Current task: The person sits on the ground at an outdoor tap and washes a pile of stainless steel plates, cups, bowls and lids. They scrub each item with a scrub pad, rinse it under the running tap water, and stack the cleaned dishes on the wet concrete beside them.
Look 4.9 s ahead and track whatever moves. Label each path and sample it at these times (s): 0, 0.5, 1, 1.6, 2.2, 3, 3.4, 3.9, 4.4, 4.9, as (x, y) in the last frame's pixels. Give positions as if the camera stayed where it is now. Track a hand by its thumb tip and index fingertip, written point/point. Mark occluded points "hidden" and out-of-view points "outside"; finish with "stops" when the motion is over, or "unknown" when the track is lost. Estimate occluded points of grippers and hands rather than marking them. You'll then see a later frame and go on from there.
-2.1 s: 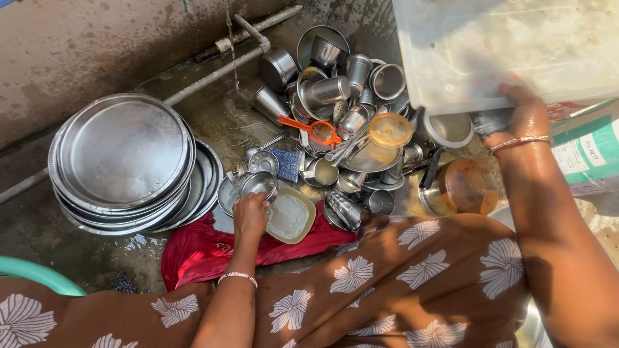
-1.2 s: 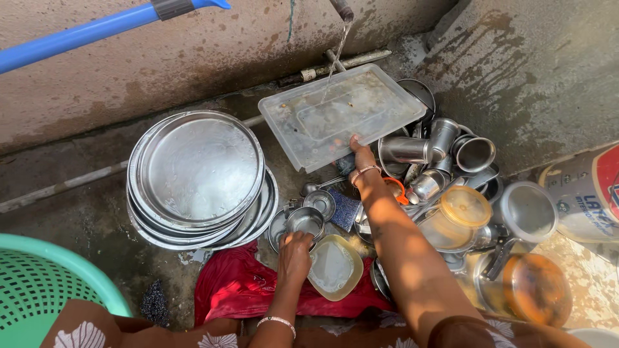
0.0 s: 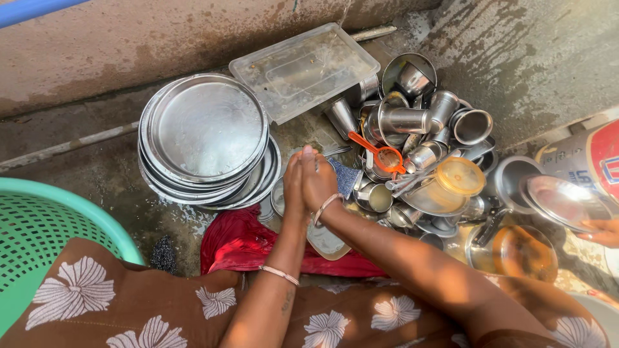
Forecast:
small steel bowl: (311, 159) (341, 176) (303, 180) (306, 176) (317, 168) (316, 168) (311, 186) (307, 182) (301, 187) (284, 157)
dark scrub pad: (305, 168) (303, 173) (301, 181) (309, 183) (317, 172) (317, 170) (308, 191) (305, 186) (301, 192) (284, 161)
small fluted steel plate: (566, 203) (566, 203) (566, 203) (566, 203) (566, 203) (566, 203) (532, 175) (526, 188) (515, 139) (322, 134)
larger flat steel lid: hidden hidden hidden hidden hidden hidden hidden (501, 179) (489, 157) (320, 164)
left hand: (300, 158)/(310, 153) (327, 150)/(348, 150) (287, 155)/(312, 158) (289, 153)/(304, 155) (296, 141)/(313, 153) (297, 147)/(316, 151) (301, 166)/(304, 168) (295, 166)/(300, 171) (289, 171)/(293, 181) (264, 151)/(268, 152)
right hand: (311, 157)/(310, 169) (318, 171)/(323, 168) (301, 223)/(291, 190) (300, 207)/(307, 182) (304, 204)/(315, 175) (327, 195)/(331, 171) (506, 181)/(527, 183) (539, 211)/(536, 218) (532, 154)/(540, 149) (345, 126)/(350, 121)

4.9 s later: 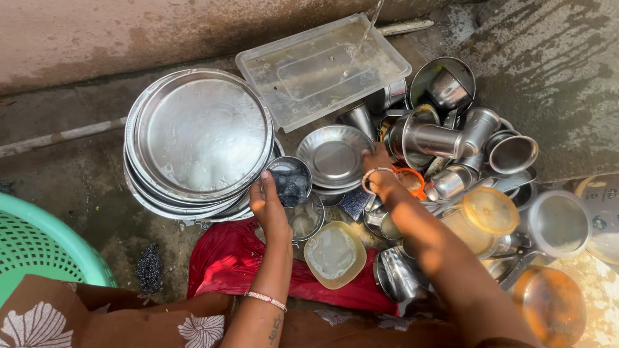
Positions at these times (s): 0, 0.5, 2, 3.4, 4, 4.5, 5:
small steel bowl: (286, 182) (299, 176) (358, 196) (324, 194) (323, 195) (329, 193) (325, 187)
dark scrub pad: (286, 187) (296, 178) hidden (321, 217) (326, 204) (394, 198) hidden
small fluted steel plate: (335, 156) (314, 137) stops
larger flat steel lid: (329, 186) hidden (295, 136) stops
left hand: (264, 175)/(269, 172) (261, 163)/(284, 157) (341, 179)/(359, 184) (301, 178)/(321, 177) (308, 184)/(329, 175) (304, 176)/(314, 181) (298, 180)/(319, 178)
right hand: (363, 144)/(370, 137) (335, 149)/(335, 151) (336, 219)/(345, 200) (304, 254)/(323, 216) (309, 235)/(330, 224) (385, 185)/(377, 176) (340, 222)/(344, 183)

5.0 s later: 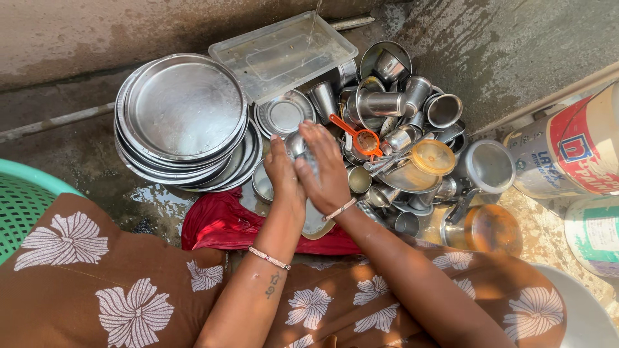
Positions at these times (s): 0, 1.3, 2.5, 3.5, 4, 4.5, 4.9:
small steel bowl: (299, 150) (302, 152) (273, 174) stops
dark scrub pad: hidden (318, 161) (341, 136) (302, 122) (310, 132) (316, 155) (326, 159)
small fluted steel plate: (286, 114) (286, 114) (294, 130) (281, 126) (294, 131) (311, 137) (317, 140)
left hand: (275, 139)/(293, 137) (271, 148)/(288, 163) (279, 146)/(281, 147) (249, 118)/(248, 102) (265, 115)/(265, 99) (283, 132)/(287, 117) (294, 134)/(296, 118)
right hand: (312, 153)/(312, 124) (310, 145)/(323, 149) (328, 137)/(340, 128) (305, 141)/(293, 120) (317, 146)/(300, 119) (304, 175)/(306, 136) (315, 181)/(318, 141)

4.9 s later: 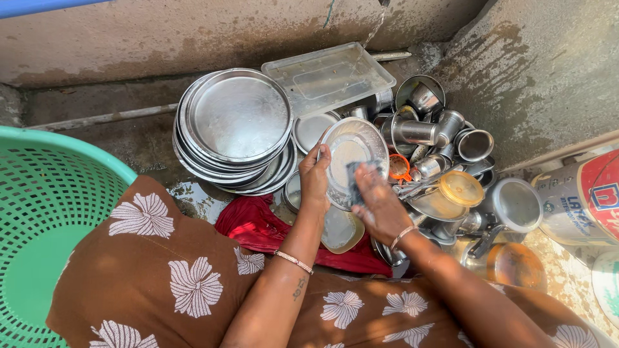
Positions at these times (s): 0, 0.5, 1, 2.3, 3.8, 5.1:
dark scrub pad: (361, 180) (367, 152) (358, 183) hidden (380, 159) (381, 152)
small fluted steel plate: (353, 161) (366, 173) (346, 172) (385, 208) (362, 127) (369, 111)
larger flat steel lid: (313, 131) (313, 131) (313, 131) (313, 131) (319, 138) (309, 150)
left hand: (332, 153)/(335, 139) (334, 149)/(338, 141) (319, 147)/(330, 138) (389, 204)/(386, 193) (304, 146)/(304, 151) (302, 159)/(297, 165)
right hand: (347, 200)/(355, 163) (344, 190)/(356, 151) (350, 185)/(370, 175) (379, 153)/(379, 150) (368, 157)/(383, 148) (369, 150)/(383, 145)

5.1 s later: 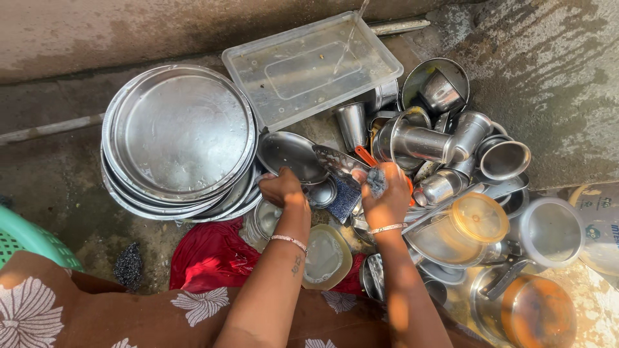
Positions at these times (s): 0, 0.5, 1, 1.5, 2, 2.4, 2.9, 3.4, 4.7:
dark scrub pad: (375, 180) (344, 190) (333, 198) (362, 173) (316, 177) (284, 194) (286, 195) (331, 166) hidden
small fluted steel plate: (340, 161) (322, 174) (320, 162) (293, 143) stops
larger flat steel lid: (292, 158) (281, 189) (266, 206) (279, 201) (339, 187) (319, 178) (317, 181) (314, 189) (386, 245)
smaller flat steel lid: hidden (283, 200) (272, 213) (266, 222) (258, 235) stops
left hand: (283, 170)/(278, 177) (260, 211)/(253, 214) (239, 225)/(232, 233) (244, 198)/(240, 190) (287, 172)/(291, 149) (251, 167)/(260, 137) (251, 176)/(261, 134) (274, 182)/(275, 144) (360, 230)/(363, 222)
right hand: (360, 175)/(377, 170) (334, 191)/(348, 185) (335, 209)/(331, 189) (334, 183)/(347, 178) (328, 204)/(297, 179) (305, 220)/(275, 203) (277, 245)/(286, 188) (305, 221)/(322, 167) (403, 177)/(402, 178)

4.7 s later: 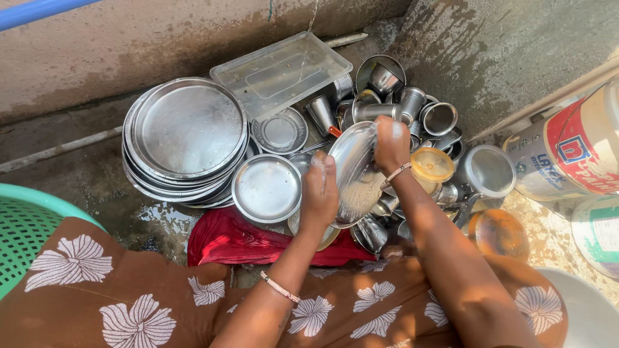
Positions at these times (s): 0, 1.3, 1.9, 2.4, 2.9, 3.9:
larger flat steel lid: (358, 174) (355, 199) (357, 176) (349, 137) (332, 199) (298, 148)
left hand: (336, 157)/(338, 161) (334, 163)/(334, 166) (336, 158)/(335, 167) (344, 169)/(340, 163) (318, 153)/(319, 160) (238, 203)/(232, 201)
right hand: (362, 129)/(362, 131) (350, 149)/(346, 147) (365, 129)/(358, 135) (342, 157)/(333, 162) (328, 155)/(325, 151) (310, 174)/(299, 163)

